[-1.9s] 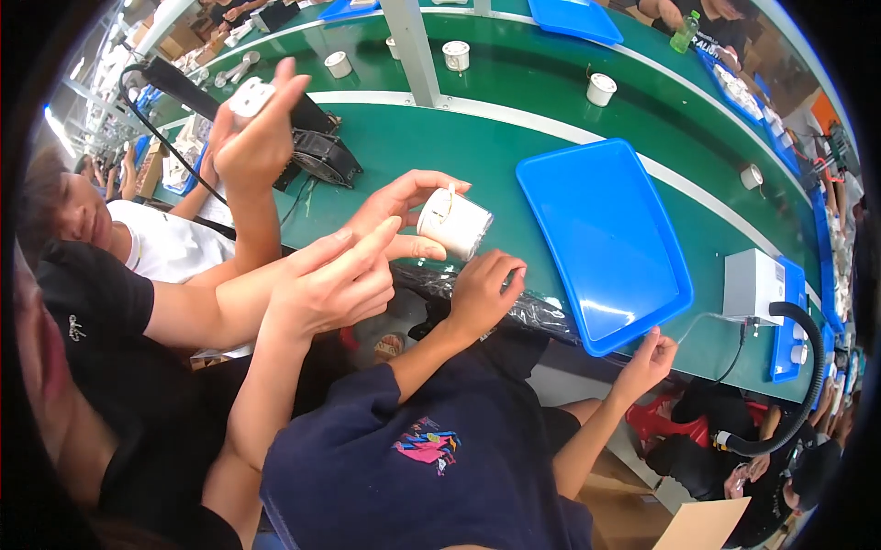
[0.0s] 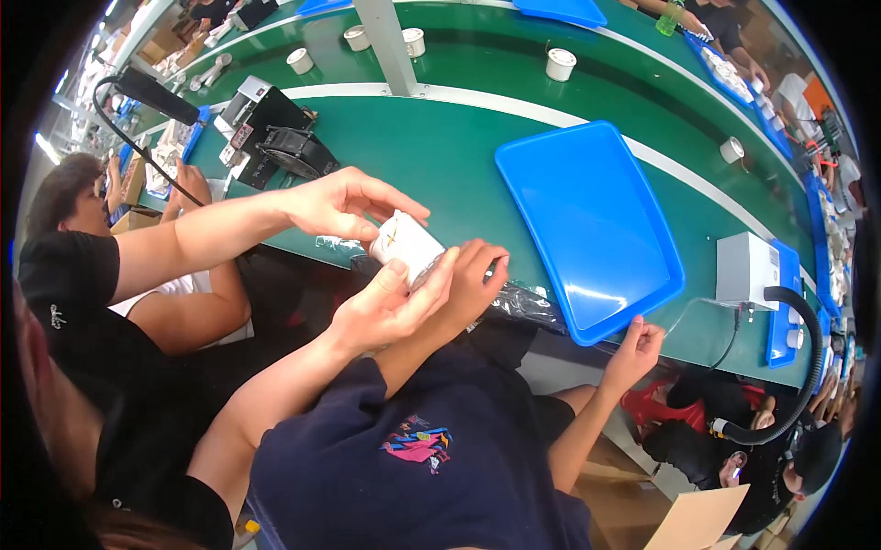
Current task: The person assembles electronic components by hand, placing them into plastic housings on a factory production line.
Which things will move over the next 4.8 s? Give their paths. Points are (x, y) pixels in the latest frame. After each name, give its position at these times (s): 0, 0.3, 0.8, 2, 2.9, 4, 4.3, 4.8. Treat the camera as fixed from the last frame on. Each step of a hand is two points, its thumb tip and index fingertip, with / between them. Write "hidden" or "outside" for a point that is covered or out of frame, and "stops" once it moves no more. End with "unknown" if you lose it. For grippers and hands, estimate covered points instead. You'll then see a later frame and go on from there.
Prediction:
empty blue plastic tray: (589, 230) (589, 230) (589, 230) (589, 230) (594, 230) (560, 217) stops
left hand: (509, 258)/(509, 256) (507, 259)/(505, 256) (507, 260)/(505, 256) (476, 245)/(477, 242) (504, 259)/(501, 257) (503, 242)/(497, 241) (506, 244)/(500, 243) (509, 246)/(502, 244)
right hand: (644, 318)/(639, 332) (644, 316)/(639, 331) (645, 316)/(640, 331) (621, 305)/(620, 321) (635, 312)/(635, 322) (600, 296)/(600, 313) stops

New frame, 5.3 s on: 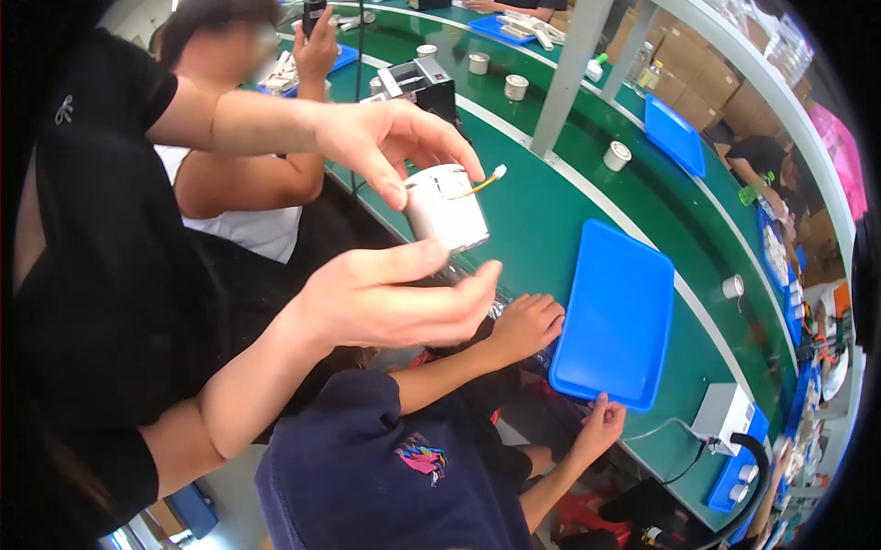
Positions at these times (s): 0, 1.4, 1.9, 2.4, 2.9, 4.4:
left hand: (563, 322)/(561, 316) (559, 324)/(558, 319) (558, 323)/(557, 318) (556, 325)/(556, 319) (554, 324)/(555, 319) (561, 297)/(554, 282)
right hand: (609, 393)/(603, 408) (605, 398)/(598, 411) (604, 398)/(597, 408) (602, 398)/(595, 409) (572, 436)/(565, 443) (507, 431)/(506, 436)

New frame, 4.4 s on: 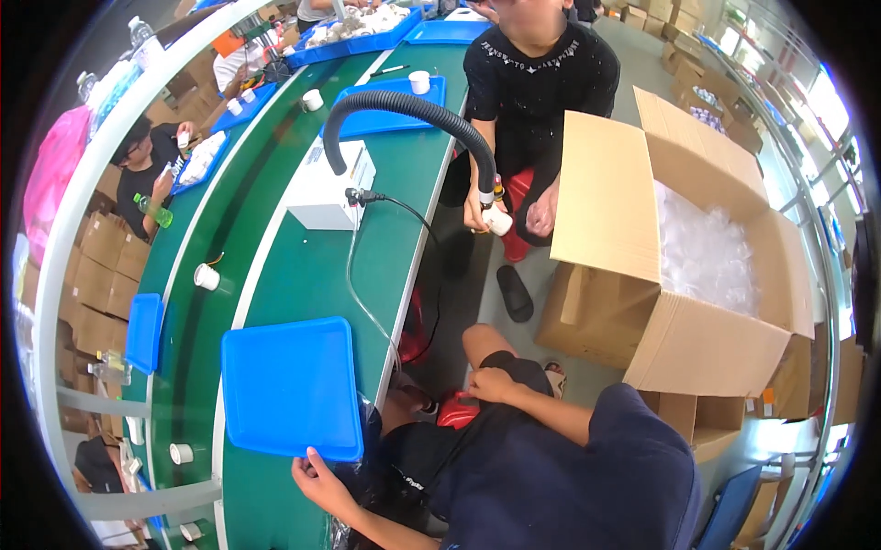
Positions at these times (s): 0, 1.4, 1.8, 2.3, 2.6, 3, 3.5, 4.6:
left hand: (310, 452)/(305, 455) (323, 449)/(296, 450) (321, 447)/(293, 447) (317, 476)/(311, 472) stops
right hand: (469, 391)/(475, 385) (477, 380)/(484, 373) (477, 375)/(483, 368) (476, 370)/(484, 364) (475, 374)/(480, 369) (475, 362)/(479, 357) (467, 372)/(473, 361) (473, 355)/(482, 352)

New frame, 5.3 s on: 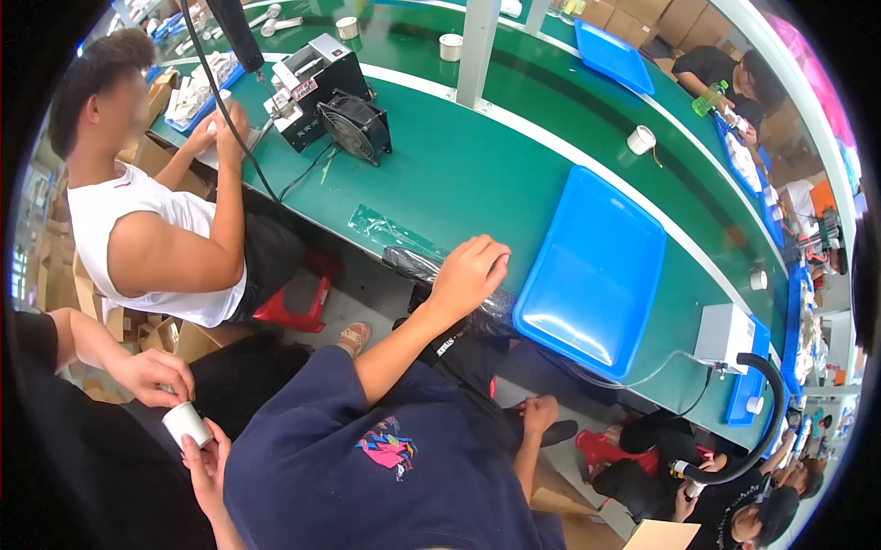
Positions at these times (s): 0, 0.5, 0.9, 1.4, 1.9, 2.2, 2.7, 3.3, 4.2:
left hand: (504, 263)/(505, 255) (500, 257)/(501, 252) (479, 247)/(480, 241) (496, 258)/(498, 243) (494, 256)/(496, 245) (495, 257)/(497, 247) (497, 263)/(500, 251) (510, 270)/(511, 258) (521, 267)/(515, 260)

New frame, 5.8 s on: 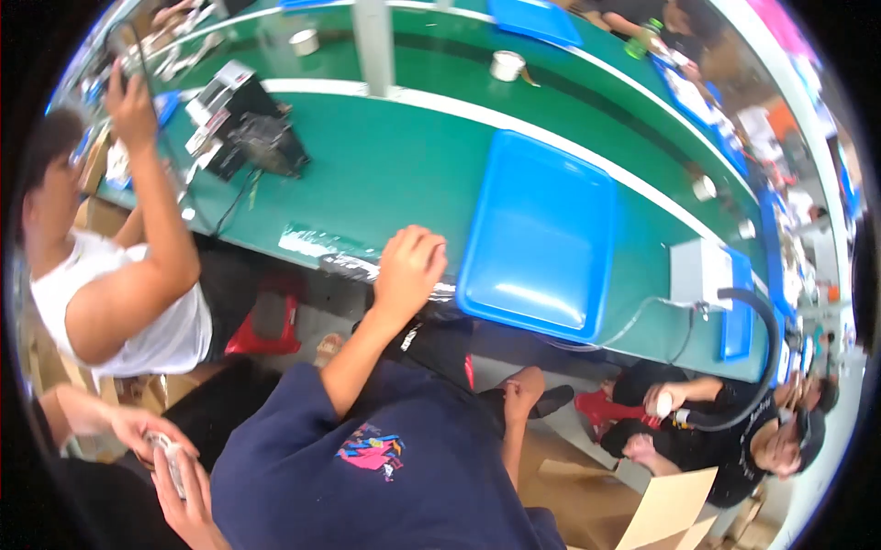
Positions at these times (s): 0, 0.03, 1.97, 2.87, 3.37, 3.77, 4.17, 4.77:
empty blue plastic tray: (540, 235) (540, 235) (540, 235) (540, 235) (540, 235) (540, 235) (540, 235) (477, 223)
blue tray of white cylindrical motors: (687, 94) (687, 94) (687, 94) (687, 94) (687, 94) (687, 94) (644, 111) (627, 127)
left hand: (456, 251)/(454, 244) (455, 250)/(453, 243) (449, 198)/(449, 191) (468, 232)/(462, 214) (425, 248)/(427, 240) (438, 259)/(438, 254) (434, 266)/(433, 259) (379, 259)/(372, 254)
right hand: (518, 384)/(516, 383) (517, 385)/(515, 384) (547, 406)/(571, 420) (563, 391)/(566, 398) (669, 163)/(663, 169) (668, 133)/(662, 144) (647, 128)/(644, 132) (630, 146)/(630, 150)

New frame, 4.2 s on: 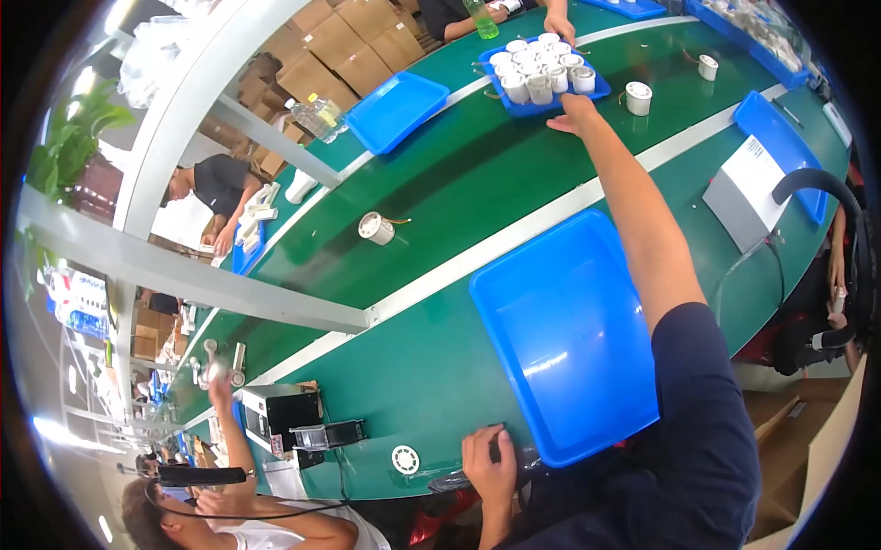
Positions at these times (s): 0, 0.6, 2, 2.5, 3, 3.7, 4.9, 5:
empty blue plastic tray: (569, 337) (512, 379) (513, 101) (518, 80) (561, 22) stops
blue tray of white cylindrical motors: (542, 76) (545, 108) (616, 319) (610, 315) stops
white cylindrical motor housing: hidden hidden (673, 336) (673, 336) (673, 334) (634, 327) (699, 404) (686, 426)
left hand: (507, 433)/(502, 430) (464, 458)/(456, 458) (492, 130)/(494, 127) (497, 106)/(495, 109) (660, 377)/(695, 348) (637, 357)/(668, 296) (712, 390)/(715, 395) (707, 406)/(707, 416)
right hand: (560, 98)/(563, 101) (568, 127)/(572, 128) (631, 376)/(625, 381) (633, 375)/(623, 380) (655, 434)/(648, 434) unknown

